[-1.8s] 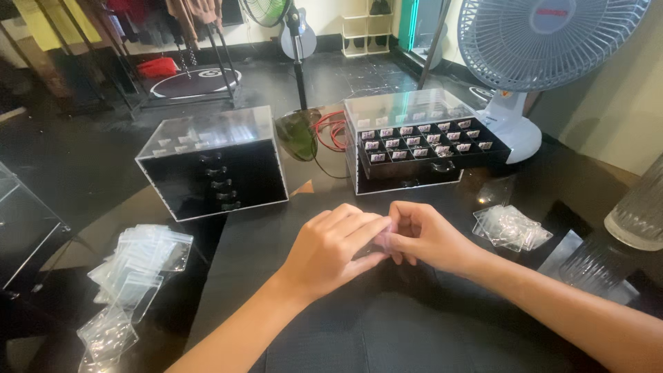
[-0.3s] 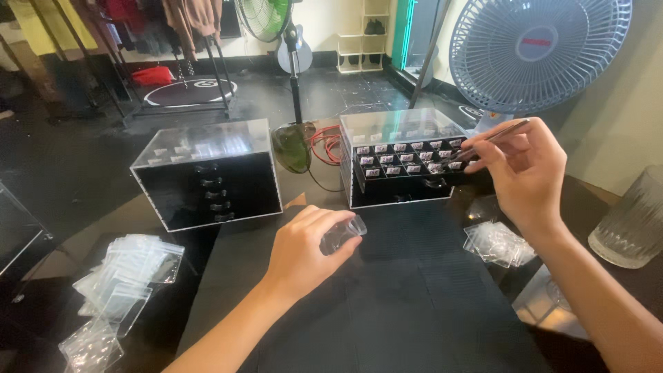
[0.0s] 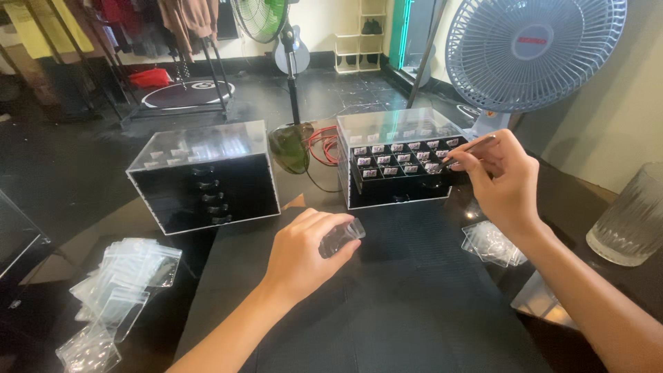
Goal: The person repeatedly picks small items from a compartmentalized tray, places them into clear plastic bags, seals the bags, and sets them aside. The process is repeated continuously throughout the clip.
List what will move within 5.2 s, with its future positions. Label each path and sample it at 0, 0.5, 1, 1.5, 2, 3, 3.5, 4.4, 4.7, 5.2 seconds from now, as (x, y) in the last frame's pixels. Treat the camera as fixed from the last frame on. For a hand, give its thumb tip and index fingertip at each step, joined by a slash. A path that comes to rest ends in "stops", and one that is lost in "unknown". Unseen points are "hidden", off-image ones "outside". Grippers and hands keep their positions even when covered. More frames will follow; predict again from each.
metal tweezers: (466, 152) (474, 148) (405, 206) hidden hidden hidden (396, 248) (396, 248) (396, 248) hidden
small clear zip bag: (341, 237) (344, 238) (355, 244) (351, 239) (372, 259) (373, 257) (466, 260) hidden hidden hidden
small clear zip bag: (162, 267) (162, 267) (162, 267) (162, 267) (162, 267) (162, 267) (162, 267) (150, 272) (165, 238) (371, 255)
left hand: (356, 241)/(351, 221) (358, 245)/(354, 224) (376, 258)/(365, 232) (349, 225)/(354, 228) (368, 248)/(367, 243) (364, 239)/(366, 248) (356, 240)/(362, 241) (158, 274)/(158, 255) (171, 240)/(172, 237) (381, 242)/(380, 230)
right hand: (457, 152)/(468, 156) (471, 141)/(487, 151) (400, 204)/(402, 197) (389, 240)/(388, 239) (376, 241)/(372, 240) (378, 241)/(377, 243) (456, 244)/(462, 250) (419, 266)/(434, 267) (412, 266)/(419, 269) (387, 236)/(383, 243)

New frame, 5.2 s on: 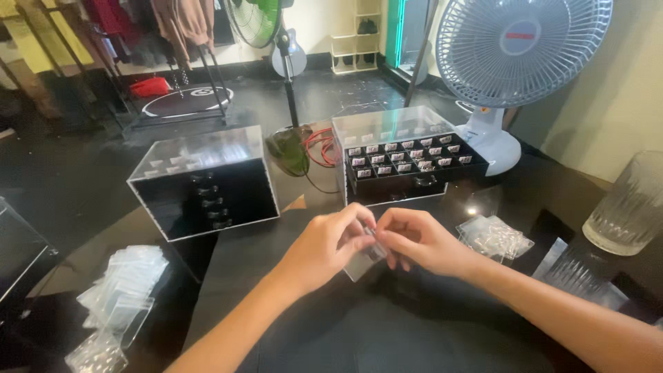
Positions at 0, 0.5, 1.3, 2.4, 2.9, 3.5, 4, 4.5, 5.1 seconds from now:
metal tweezers: hidden hidden hidden (409, 212) (451, 154) (457, 154) (400, 203) (372, 231) hidden
small clear zip bag: (364, 256) (358, 268) (361, 259) (339, 230) (348, 240) (348, 243) (351, 244) (342, 240) (357, 254)
left hand: (374, 243)/(372, 230) (368, 249)/(356, 249) (371, 265)/(373, 235) (358, 233)/(351, 216) (363, 246)/(364, 231) (364, 251)/(364, 233) (370, 255)/(362, 231) (338, 223)/(347, 239) (358, 237)/(362, 241)
right hand: (381, 237)/(378, 243) (367, 252)/(367, 258) (374, 253)/(377, 252) (419, 217)/(403, 214) (443, 157)/(444, 154) (453, 151)/(455, 151) (401, 197)/(402, 194) (382, 230)/(381, 233) (380, 227)/(367, 228)

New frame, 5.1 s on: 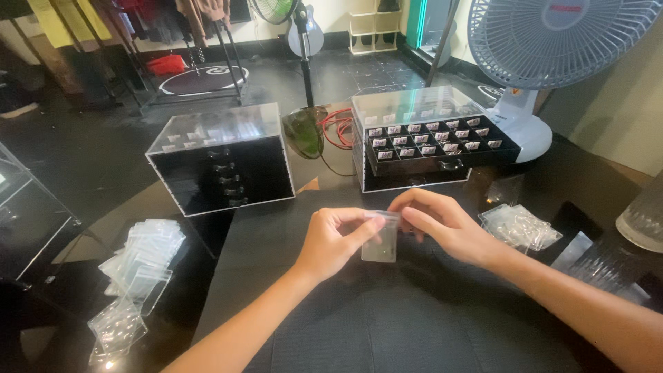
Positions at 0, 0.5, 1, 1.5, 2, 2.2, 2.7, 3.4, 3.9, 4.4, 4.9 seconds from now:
small clear zip bag: (380, 237) (394, 252) (388, 246) (410, 236) (508, 218) (510, 227) hidden hidden hidden hidden hidden
small clear zip bag: hidden hidden hidden hidden hidden hidden hidden (299, 236) (379, 244) (396, 259) (387, 248)
left hand: (382, 219)/(385, 224) (385, 230)/(388, 248) (379, 222)/(383, 244) (393, 242)/(397, 243) (395, 266)/(391, 269) (391, 264)/(388, 270) (164, 274)/(174, 266) (322, 236)/(327, 219) (392, 231)/(387, 214) (393, 238)/(399, 231) (386, 227)/(393, 226)
right hand: (405, 210)/(391, 211) (395, 230)/(392, 230) (397, 223)/(395, 225) (426, 216)/(424, 219) (509, 207)/(517, 208) (511, 217)/(515, 204) (429, 251)/(447, 250) (398, 247)/(399, 253) (398, 232)/(394, 237) (401, 230)/(385, 230) (398, 228)/(394, 234)

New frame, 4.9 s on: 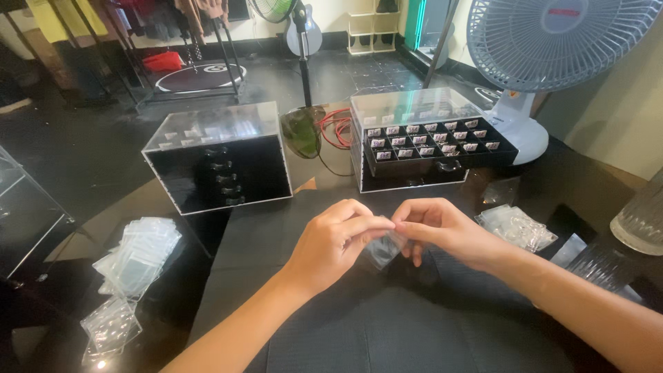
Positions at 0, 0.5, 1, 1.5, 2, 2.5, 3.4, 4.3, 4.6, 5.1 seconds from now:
metal tweezers: hidden hidden hidden hidden (424, 234) (462, 149) (508, 127) hidden hidden hidden
small clear zip bag: (384, 248) (392, 243) (381, 248) (385, 241) (365, 229) (362, 227) (370, 231) (362, 228) (378, 246) (392, 253)
left hand: (384, 227)/(390, 226) (383, 231)/(383, 233) (391, 231)/(381, 233) (390, 250)/(396, 219) (376, 234)/(377, 208) (381, 228)/(374, 204) (386, 237)/(382, 212) (356, 205)/(372, 217) (384, 221)/(386, 232) (384, 230)/(387, 251)
right hand: (395, 228)/(391, 234) (394, 230)/(393, 239) (392, 240)/(383, 236) (393, 239)/(393, 242) (413, 230)/(415, 225) (474, 167)/(452, 159) (493, 127)/(500, 130) (406, 225)/(405, 225) (391, 227)/(383, 223) (391, 233)/(390, 234)

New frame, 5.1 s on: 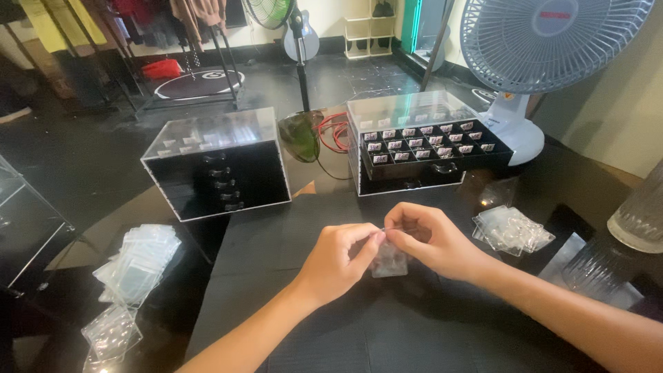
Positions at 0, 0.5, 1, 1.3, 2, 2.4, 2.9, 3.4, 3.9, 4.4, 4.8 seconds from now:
small clear zip bag: (388, 255) (480, 224) (502, 226) hidden hidden hidden hidden hidden hidden hidden hidden
small clear zip bag: hidden hidden hidden hidden (117, 278) (281, 233) (384, 243) (382, 266) (383, 243) (386, 247) (382, 238)
left hand: (380, 233)/(384, 253) (383, 243)/(384, 255) (381, 252)/(381, 260) (309, 223)/(303, 229) (132, 278)/(126, 277) (277, 214)/(290, 216) (389, 231)/(378, 232) (395, 248)/(383, 246) (391, 263)/(392, 219) (393, 253)/(396, 228) (396, 247)/(393, 220)
right hand: (388, 235)/(387, 236) (477, 213)/(480, 215) (501, 217)/(502, 199) (439, 238)/(425, 199) (403, 251)/(389, 243) (393, 245)/(385, 239) (393, 232)/(393, 249) (393, 240)/(398, 251) (392, 237)/(398, 244) (396, 242)/(401, 244) (392, 229)/(396, 234)

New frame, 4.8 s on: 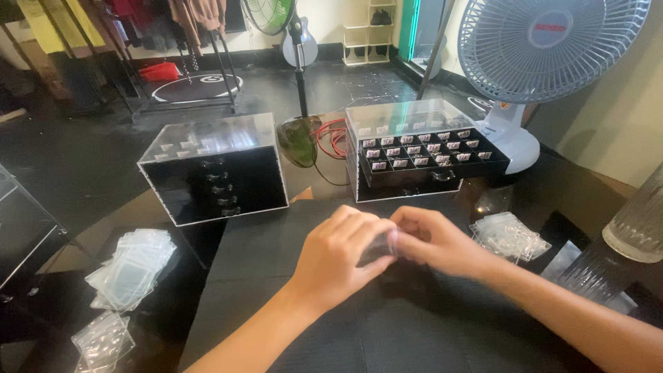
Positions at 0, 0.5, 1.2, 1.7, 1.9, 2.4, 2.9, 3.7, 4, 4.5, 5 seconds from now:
metal tweezers: hidden (418, 235) (486, 143) (485, 145) (485, 144) (487, 147) (445, 180) hidden hidden hidden (432, 229)
small clear zip bag: (378, 247) (364, 235) (370, 244) (372, 247) (370, 244) (369, 238) (358, 239) (383, 257) (391, 257) (395, 254) (498, 227)
left hand: (392, 255)/(390, 229) (377, 244)/(371, 217) (389, 254)/(381, 227) (391, 257)/(382, 230) (387, 254)/(381, 227) (385, 252)/(376, 223) (383, 248)/(360, 221) (383, 240)/(382, 231) (388, 241)/(383, 240) (385, 244)/(384, 236) (389, 270)/(391, 274)
right hand: (389, 237)/(393, 242) (414, 235)/(419, 232) (473, 146)/(474, 145) (473, 148)/(471, 148) (476, 143)/(475, 146) (474, 146)/(477, 147) (434, 187)/(426, 187) (389, 246)/(386, 243) (392, 240)/(390, 240) (393, 236)/(391, 239) (504, 215)/(506, 221)

